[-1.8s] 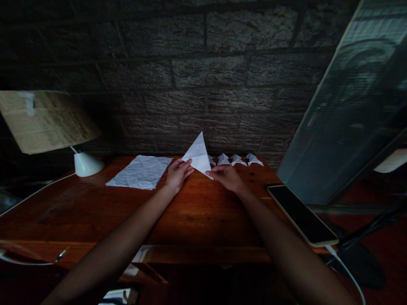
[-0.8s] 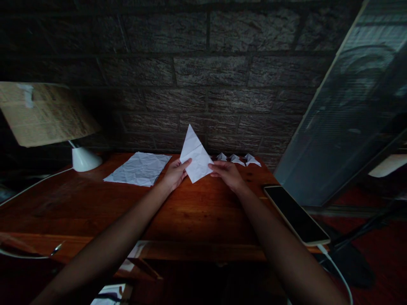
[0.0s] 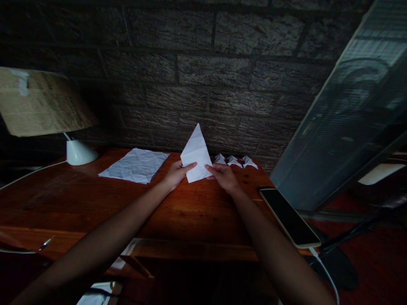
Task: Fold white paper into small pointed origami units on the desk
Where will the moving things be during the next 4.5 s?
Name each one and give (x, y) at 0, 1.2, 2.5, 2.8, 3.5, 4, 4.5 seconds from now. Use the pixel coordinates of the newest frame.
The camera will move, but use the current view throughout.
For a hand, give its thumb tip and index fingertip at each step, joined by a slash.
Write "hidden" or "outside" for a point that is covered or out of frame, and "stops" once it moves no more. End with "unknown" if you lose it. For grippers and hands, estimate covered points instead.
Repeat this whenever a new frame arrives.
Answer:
left hand: (196, 164)/(196, 160) (185, 154)/(187, 158) (185, 155)/(186, 158) (187, 157)/(186, 156) (194, 167)/(193, 161) (189, 157)/(189, 155) (186, 156)/(180, 150)
right hand: (205, 166)/(203, 169) (202, 165)/(203, 169) (209, 168)/(204, 164) (206, 172)/(203, 164) (203, 176)/(200, 170) (205, 169)/(204, 166) (208, 166)/(208, 165)

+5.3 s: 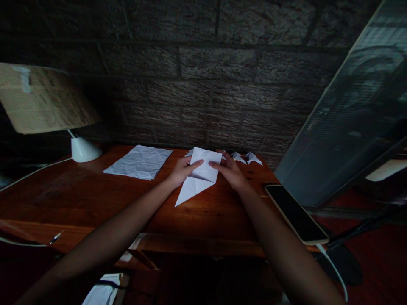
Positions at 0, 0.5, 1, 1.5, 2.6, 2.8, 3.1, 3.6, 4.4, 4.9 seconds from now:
white paper folded into a triangle: (200, 174) (201, 173) (199, 176) (197, 177) (195, 179) (195, 180) (194, 181) (193, 179) stops
left hand: (205, 161)/(204, 161) (198, 153)/(198, 158) (193, 152)/(193, 153) (193, 152)/(194, 152) (192, 148)/(193, 147) (190, 147)/(193, 145) (190, 148)/(191, 145) (191, 148)/(193, 147) (195, 151)/(198, 152) (193, 148)/(196, 153)
right hand: (210, 164)/(211, 153) (207, 164)/(206, 159) (204, 165)/(199, 159) (202, 170)/(196, 163) (199, 168)/(196, 162) (199, 168)/(196, 162) (198, 170)/(195, 163) (198, 170)/(200, 161) (197, 170)/(196, 171) (198, 171)/(199, 177)

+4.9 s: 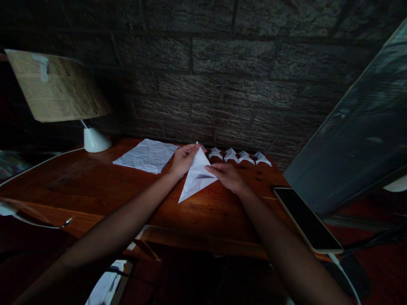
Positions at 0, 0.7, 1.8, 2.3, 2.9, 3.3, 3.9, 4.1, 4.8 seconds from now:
white paper folded into a triangle: (198, 175) (203, 172) (219, 168) (211, 179) (208, 180) (208, 180) (208, 178) (208, 177) (211, 175)
left hand: (202, 144)/(204, 150) (204, 150)/(203, 152) (210, 165)/(210, 159) (215, 165)/(213, 163) (214, 163)/(212, 163) (214, 165)/(211, 165) (214, 161)/(211, 164) (212, 159)/(208, 164) (216, 167)/(206, 172)
right hand: (205, 168)/(206, 174) (215, 158)/(214, 163) (221, 157)/(220, 157) (210, 168)/(210, 167) (208, 167)/(212, 162) (208, 168)/(212, 160) (207, 175)/(208, 166) (207, 180)/(207, 173) (208, 179)/(207, 173)

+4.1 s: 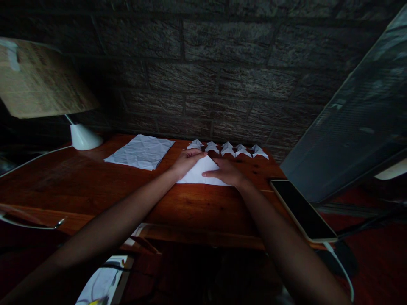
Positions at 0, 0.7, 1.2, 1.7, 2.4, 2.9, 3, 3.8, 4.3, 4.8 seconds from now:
white paper folded into a triangle: (205, 172) (208, 169) (208, 170) (208, 169) (210, 167) (210, 168) (209, 168) (210, 168) (220, 165) (221, 166)
left hand: (209, 153)/(204, 158) (212, 162)/(203, 166) (210, 168)/(201, 166) (207, 173)/(205, 172) (207, 177)/(206, 174) (206, 179)/(206, 176) (206, 179)/(206, 176) (209, 160)/(201, 166) (210, 163)/(202, 169) (205, 157)/(205, 160)
right hand: (204, 175)/(204, 167) (205, 173)/(204, 167) (206, 172)/(204, 168) (208, 175)/(207, 172) (209, 173)/(207, 167) (210, 172)/(211, 172) (210, 172)/(212, 174) (209, 177)/(208, 169) (215, 162)/(214, 161) (215, 161)/(214, 161)

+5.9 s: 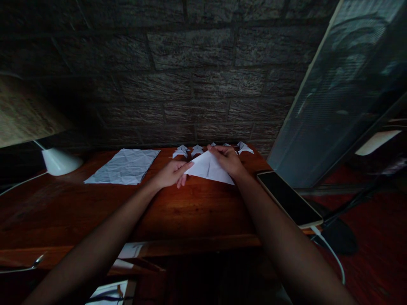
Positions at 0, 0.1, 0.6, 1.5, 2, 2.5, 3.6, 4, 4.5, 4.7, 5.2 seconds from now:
white paper folded into a triangle: (209, 168) (208, 169) (219, 160) (200, 162) (193, 154) (191, 154) (192, 153) stops
left hand: (195, 163)/(187, 176) (194, 164)/(186, 176) (176, 160)/(178, 160) (200, 155)/(202, 156) (196, 154)/(195, 151) (188, 146)/(189, 149) (194, 153)/(193, 150) (193, 152)/(192, 148) (190, 148)/(188, 146) (183, 143)/(182, 144) (187, 146)/(185, 143)
right hand: (206, 147)/(208, 158) (207, 147)/(208, 157) (219, 142)/(221, 154) (233, 151)/(239, 145) (195, 151)/(195, 151) (191, 155)/(196, 161) (197, 148)/(199, 158) (196, 149)/(197, 157) (195, 152)/(197, 156) (195, 154)/(197, 156) (198, 148)/(197, 154)

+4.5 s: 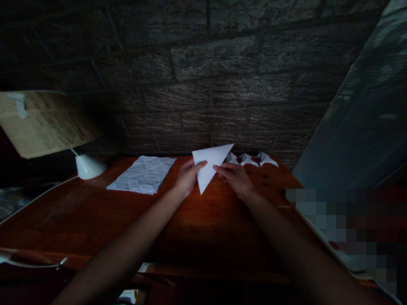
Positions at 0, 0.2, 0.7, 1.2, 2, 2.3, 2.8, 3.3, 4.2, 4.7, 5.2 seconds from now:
white paper folded into a triangle: (209, 164) (209, 163) (208, 163) (209, 164) (212, 165) (212, 167) (215, 167) (219, 164) (212, 171) (217, 167) (219, 165)
left hand: (208, 161)/(206, 158) (200, 155)/(200, 156) (205, 159)/(202, 155) (206, 160)/(204, 157) (208, 166)/(208, 162) (210, 167)/(208, 163) (212, 167)/(213, 167) (213, 164)/(213, 170) (207, 161)/(208, 167) (215, 168)/(213, 176) (207, 164)/(205, 163)
right hand: (214, 165)/(214, 169) (214, 167)/(215, 169) (217, 160)/(215, 166) (216, 166)/(214, 167) (217, 163)/(215, 167) (216, 166)/(216, 167) (218, 163)/(218, 166) (222, 159)/(222, 162) (216, 166)/(216, 168) (220, 161)/(219, 164) (219, 163)/(220, 163)

